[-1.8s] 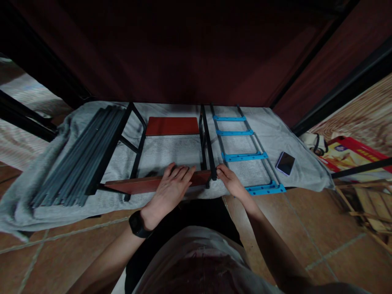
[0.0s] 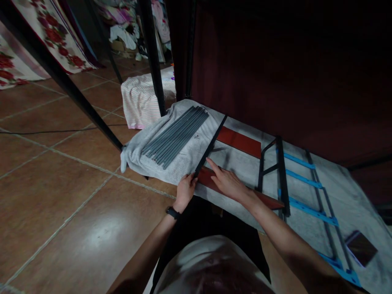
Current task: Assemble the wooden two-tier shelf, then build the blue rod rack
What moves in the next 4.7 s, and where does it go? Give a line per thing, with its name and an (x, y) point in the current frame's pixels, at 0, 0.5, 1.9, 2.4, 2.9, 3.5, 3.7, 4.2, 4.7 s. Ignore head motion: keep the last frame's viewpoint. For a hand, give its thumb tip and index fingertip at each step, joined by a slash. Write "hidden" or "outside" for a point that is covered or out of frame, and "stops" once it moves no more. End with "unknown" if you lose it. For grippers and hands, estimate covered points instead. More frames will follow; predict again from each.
reddish-brown wooden shelf board: (236, 189) (230, 191) (229, 193) (227, 195) (229, 194) stops
right hand: (213, 178)/(207, 159) (209, 175)/(199, 162) (212, 177)/(201, 164) stops

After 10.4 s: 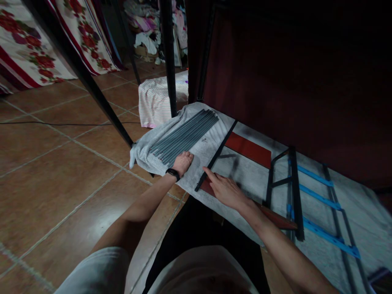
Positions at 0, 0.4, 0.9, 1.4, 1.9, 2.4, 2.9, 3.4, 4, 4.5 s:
reddish-brown wooden shelf board: (242, 202) (240, 202) (235, 202) (232, 201) (229, 200) (231, 200) (236, 202) (241, 202) (239, 204) (231, 203)
black metal shelf side frame: (217, 154) (215, 153) (212, 153) (210, 153) (208, 154) (210, 155) (213, 154) (216, 154) (214, 155) (210, 156)
left hand: (190, 160)/(192, 162) (194, 170)/(194, 169) (194, 173)/(200, 172) (195, 172)/(202, 172) (196, 172)/(201, 173) (198, 171)/(201, 174) (198, 171)/(198, 173) (199, 172)/(201, 172) stops
right hand: (214, 184)/(204, 168) (211, 183)/(209, 174) (211, 184)/(207, 166) (211, 185)/(205, 167) (212, 185)/(208, 167) (211, 183)/(206, 174) (211, 182)/(205, 172) (211, 182)/(206, 173) (211, 182)/(205, 175) (211, 184)/(205, 176)

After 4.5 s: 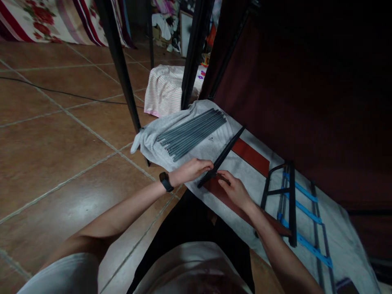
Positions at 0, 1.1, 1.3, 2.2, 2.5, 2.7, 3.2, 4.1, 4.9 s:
reddish-brown wooden shelf board: (239, 203) (235, 201) (237, 203) (251, 207) (254, 210) stops
black metal shelf side frame: (223, 155) (222, 153) (225, 155) (235, 156) (239, 156) (241, 155) stops
left hand: (211, 169)/(214, 172) (213, 171)/(220, 172) (213, 171)/(221, 170) (216, 171)/(217, 168) (220, 170)/(212, 173) (221, 172)/(214, 170) stops
right hand: (221, 182)/(215, 173) (221, 180)/(217, 165) stops

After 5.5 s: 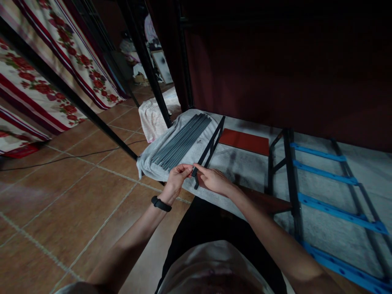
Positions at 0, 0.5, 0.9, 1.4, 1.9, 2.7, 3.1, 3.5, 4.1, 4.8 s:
reddish-brown wooden shelf board: (240, 194) (240, 194) (240, 195) (239, 193) (238, 193) (238, 192) (238, 192) (235, 189) (234, 188) (236, 191)
right hand: (201, 176)/(193, 165) (202, 176)/(195, 164) (202, 176)/(195, 163) (201, 176)/(194, 164) (201, 176)/(194, 163) (202, 178)/(196, 162) (215, 189)/(208, 173) (326, 228)/(317, 214) (304, 204)/(298, 207) (299, 204)/(297, 213)

